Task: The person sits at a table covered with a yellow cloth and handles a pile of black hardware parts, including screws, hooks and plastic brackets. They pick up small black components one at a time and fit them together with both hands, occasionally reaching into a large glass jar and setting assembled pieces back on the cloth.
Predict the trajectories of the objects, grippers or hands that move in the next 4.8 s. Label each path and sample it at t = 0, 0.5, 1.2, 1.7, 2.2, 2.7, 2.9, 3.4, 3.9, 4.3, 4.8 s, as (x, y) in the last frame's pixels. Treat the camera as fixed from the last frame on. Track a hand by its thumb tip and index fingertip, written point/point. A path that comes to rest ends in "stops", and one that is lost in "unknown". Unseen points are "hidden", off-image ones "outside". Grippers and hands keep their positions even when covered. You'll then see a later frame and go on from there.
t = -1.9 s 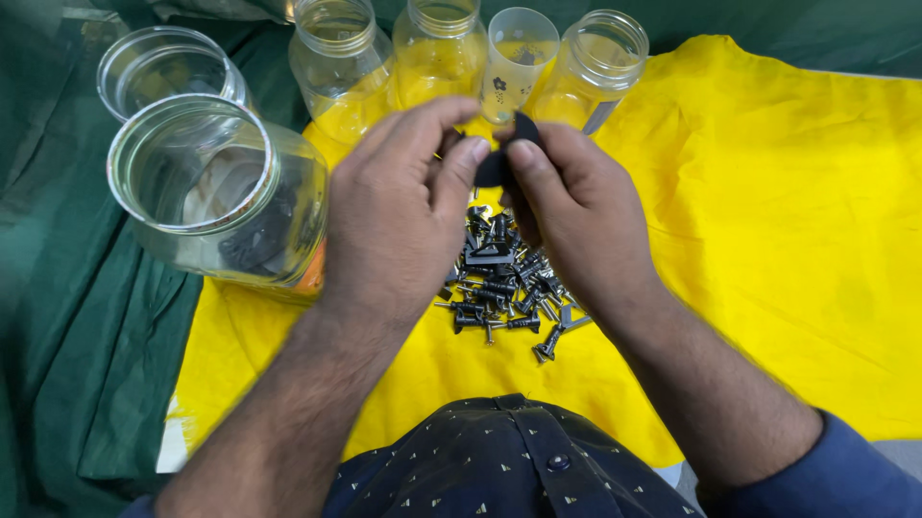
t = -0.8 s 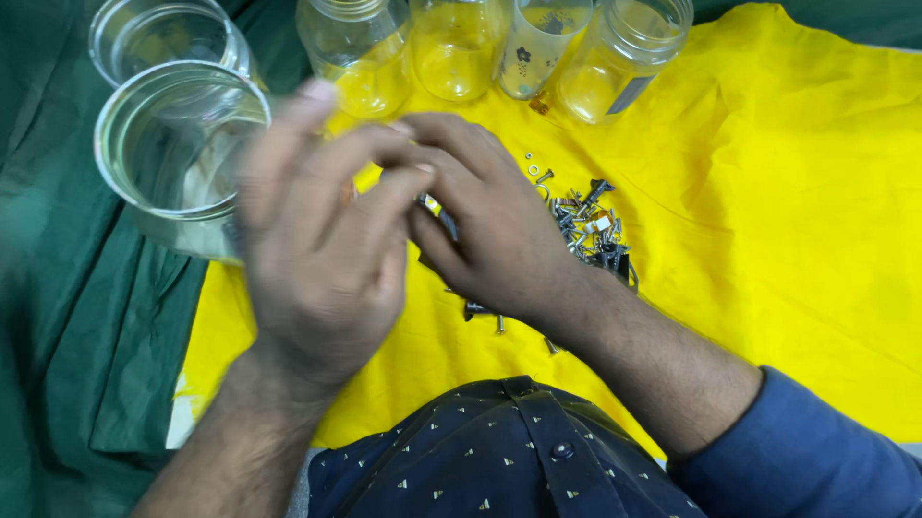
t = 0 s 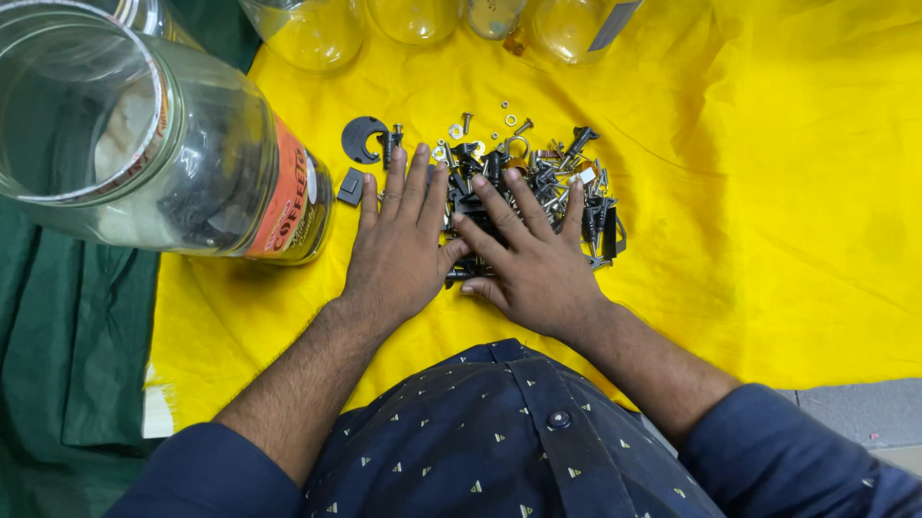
pile of screws and black hardware: (511, 209) (477, 184) (467, 169) (472, 170) (453, 166) (457, 167) (489, 170) (490, 168) (504, 164) stops
black angle bracket: (611, 233) (611, 233) (611, 233) (611, 233) (611, 233) hidden hidden hidden (609, 180) (586, 156) (492, 179)
long black plastic latch: hidden (422, 171) (419, 163) (397, 147) (422, 143) (449, 139) stops
left hand: (465, 244)/(437, 167) (460, 278)/(428, 194) (434, 272)/(429, 203) (427, 311)/(438, 294) (426, 303)/(438, 267) (446, 287)/(450, 248) (489, 315)/(510, 274) (500, 330)/(510, 279) (495, 327)/(506, 280) (490, 256)/(502, 213) (491, 192)/(495, 134)
right hand: (464, 290)/(462, 218) (465, 225)/(461, 169) (480, 252)/(460, 216) (426, 216)/(393, 188) (394, 218)/(361, 195) (501, 238)/(521, 172) (523, 276)/(546, 211) (558, 214)/(565, 162) (628, 179)/(627, 162) (598, 172)/(607, 162) (524, 194)/(523, 168)

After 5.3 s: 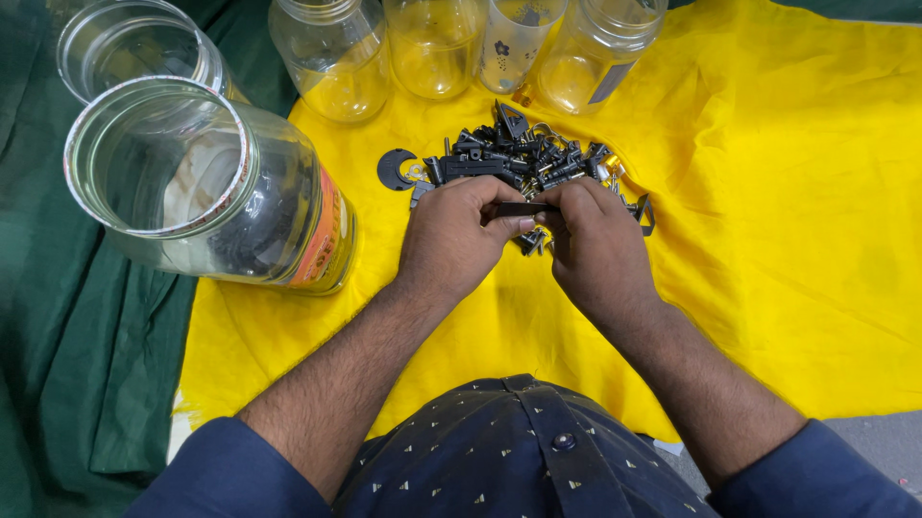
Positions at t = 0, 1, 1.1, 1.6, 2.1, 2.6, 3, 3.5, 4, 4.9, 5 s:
black angle bracket: (519, 210) (519, 188) (517, 185) (475, 147) (462, 136) (158, 147) hidden hidden hidden hidden hidden
black crescent-shaped disc: (392, 168) (392, 168) (392, 168) hidden hidden hidden hidden hidden hidden (403, 149) (405, 140)
left hand: (531, 223)/(518, 206) (528, 196)/(523, 189) (527, 194)/(520, 188) (493, 166)/(479, 121) (470, 150)/(455, 100) (178, 165)/(146, 116) (159, 204)/(132, 169) (407, 206)/(417, 182) (413, 178)/(406, 130) (406, 162)/(385, 130) (421, 154)/(389, 124)
right hand: (550, 223)/(547, 205) (541, 205)/(557, 195) (540, 200)/(557, 194) (504, 187)/(521, 169) (495, 160)/(500, 136) (238, 138)/(227, 106) (177, 184)/(118, 162) (425, 207)/(419, 176) (555, 269)/(552, 258) stops

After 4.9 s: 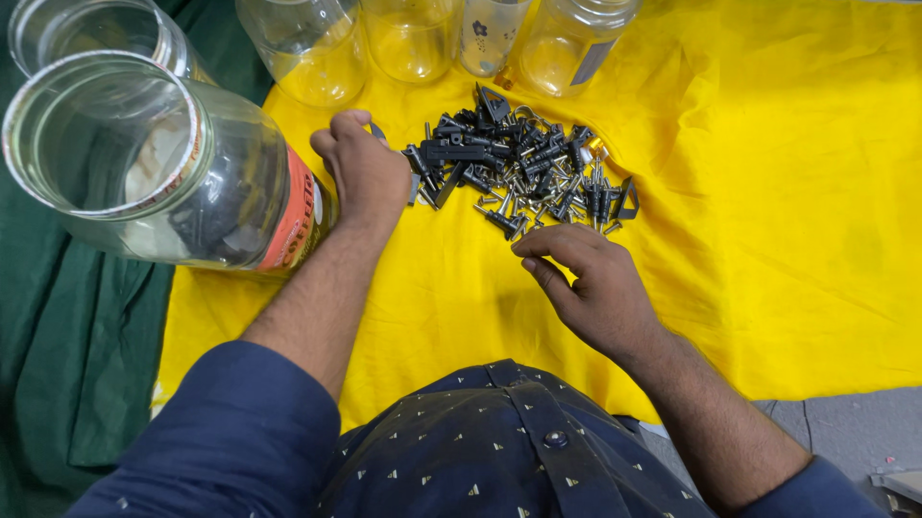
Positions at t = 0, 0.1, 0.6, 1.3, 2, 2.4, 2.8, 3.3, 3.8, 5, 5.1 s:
black crescent-shaped disc: (377, 134) (380, 125) hidden hidden hidden hidden hidden hidden (512, 177) (519, 184) (517, 189)
long black plastic latch: (460, 151) (460, 151) (477, 151) (533, 139) (592, 156) (594, 150) (595, 154) (616, 192) (569, 195) (579, 180) (579, 179)
left hand: (382, 148)/(358, 114) (397, 139)/(362, 108) (438, 160)/(452, 133) (519, 158)/(512, 142) (571, 143)/(584, 140) (570, 146)/(582, 137) (563, 163)/(567, 143) (519, 104)/(514, 137) (523, 162)/(529, 140) (500, 160)/(504, 153) (500, 161)/(502, 153)
right hand: (529, 265)/(525, 252) (530, 266)/(528, 253) (531, 267)/(527, 254) (561, 211)/(579, 168) (614, 150)/(598, 162) (623, 143)/(610, 150) (591, 159)/(582, 152) (616, 149)/(613, 142) (532, 181)/(540, 174) (551, 159)/(549, 156) (546, 169)/(547, 161)

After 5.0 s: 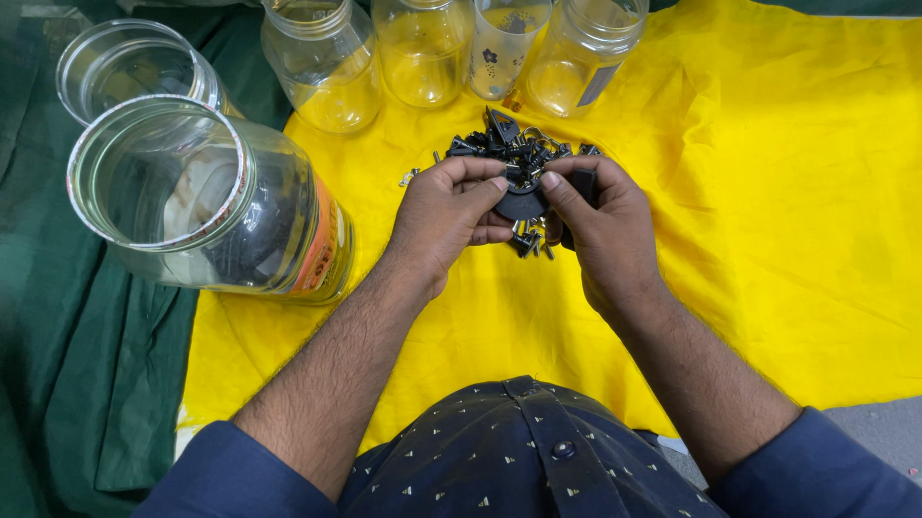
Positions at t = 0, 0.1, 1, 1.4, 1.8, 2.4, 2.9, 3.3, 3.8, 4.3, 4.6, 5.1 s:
black crescent-shaped disc: (520, 204) (518, 209) (523, 215) (516, 206) (545, 172) (531, 178) (532, 184) (522, 192) (503, 199) (500, 200) (498, 202) (505, 208)
long black plastic latch: (576, 199) (576, 198) (574, 199) (573, 200) (578, 223) (579, 196) (578, 209) (568, 216) (564, 217) (563, 216) (560, 219) (566, 212)
left hand: (501, 183)/(505, 176) (501, 184)/(503, 176) (503, 199)/(515, 179) (502, 181)/(506, 169) (518, 193)/(526, 172) (518, 178)/(522, 175) (521, 199)/(515, 175) (517, 234)/(516, 181) (512, 217)/(515, 178) (507, 212)/(511, 195) (507, 215)/(512, 196) (515, 223)/(517, 199)
right hand: (548, 180)/(547, 177) (544, 190)/(546, 182) (548, 207)/(544, 187) (538, 193)/(538, 183) (599, 153)/(574, 182) (544, 189)/(549, 185) (546, 204)/(551, 188) (544, 192)/(542, 174) (530, 208)/(534, 190) (529, 205)/(534, 198) (524, 209)/(525, 208) (524, 220)/(533, 211)

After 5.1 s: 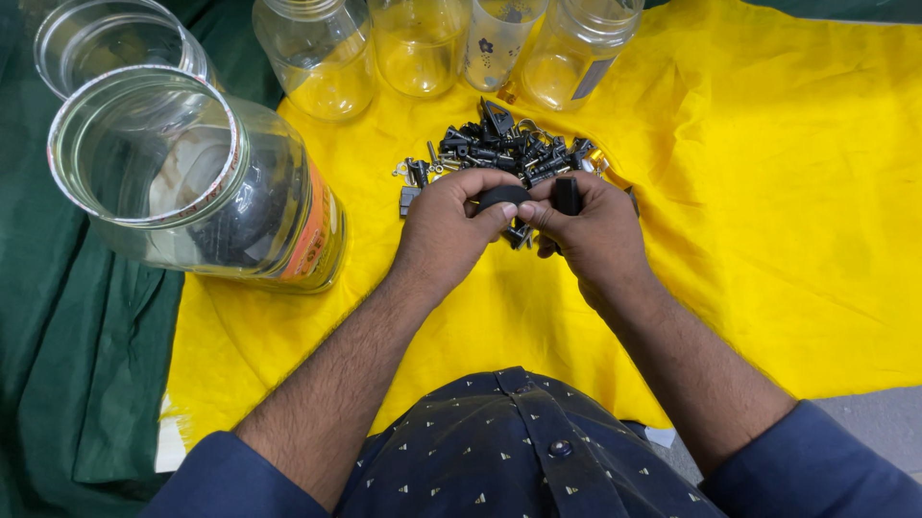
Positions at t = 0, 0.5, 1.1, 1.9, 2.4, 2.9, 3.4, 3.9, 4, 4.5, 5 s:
black crescent-shaped disc: (503, 196) (516, 182) (519, 192) (509, 208) (512, 203) (511, 188) (238, 70) hidden hidden hidden hidden
long black plastic latch: (565, 201) (577, 200) (566, 207) (562, 203) (563, 193) (572, 186) (386, 82) (208, 179) (213, 186) (427, 180) (478, 212)
left hand: (513, 211)/(515, 187) (515, 194)/(516, 168) (504, 182)/(500, 170) (499, 180)/(494, 149) (499, 182)/(496, 166) (492, 167)/(489, 136) (171, 156)/(169, 103) (110, 200)/(95, 189) (121, 196)/(101, 186) (422, 245)/(393, 174) (452, 251)/(445, 182)
right hand: (522, 209)/(531, 200) (537, 199)/(537, 188) (545, 175)/(537, 195) (522, 208)/(532, 171) (531, 193)/(541, 166) (539, 177)/(536, 155) (328, 102)/(330, 58) (185, 182)/(110, 138) (199, 191)/(130, 152) (432, 158)/(440, 135) (499, 224)/(487, 199)

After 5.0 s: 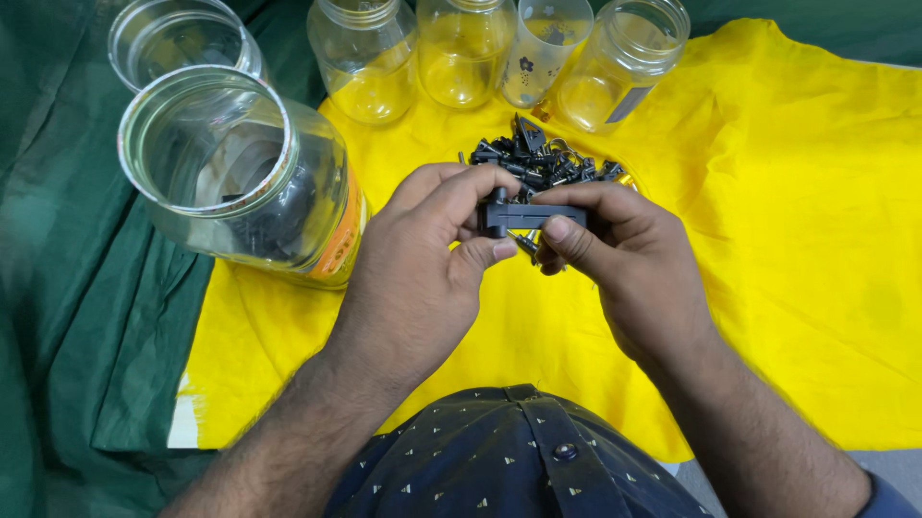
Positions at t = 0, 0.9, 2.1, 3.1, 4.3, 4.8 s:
long black plastic latch: (533, 216) (538, 241) (546, 266) (565, 247) (216, 165) hidden
left hand: (507, 250)/(508, 184) (514, 261)/(549, 206) (556, 298)/(566, 241) (545, 287)/(555, 209) (217, 193)/(178, 174) (364, 185)/(351, 155)
right hand: (551, 230)/(539, 206) (556, 243)/(537, 258) (601, 272)/(598, 309) (566, 262)/(576, 241) (241, 168)/(168, 124) (394, 171)/(369, 134)

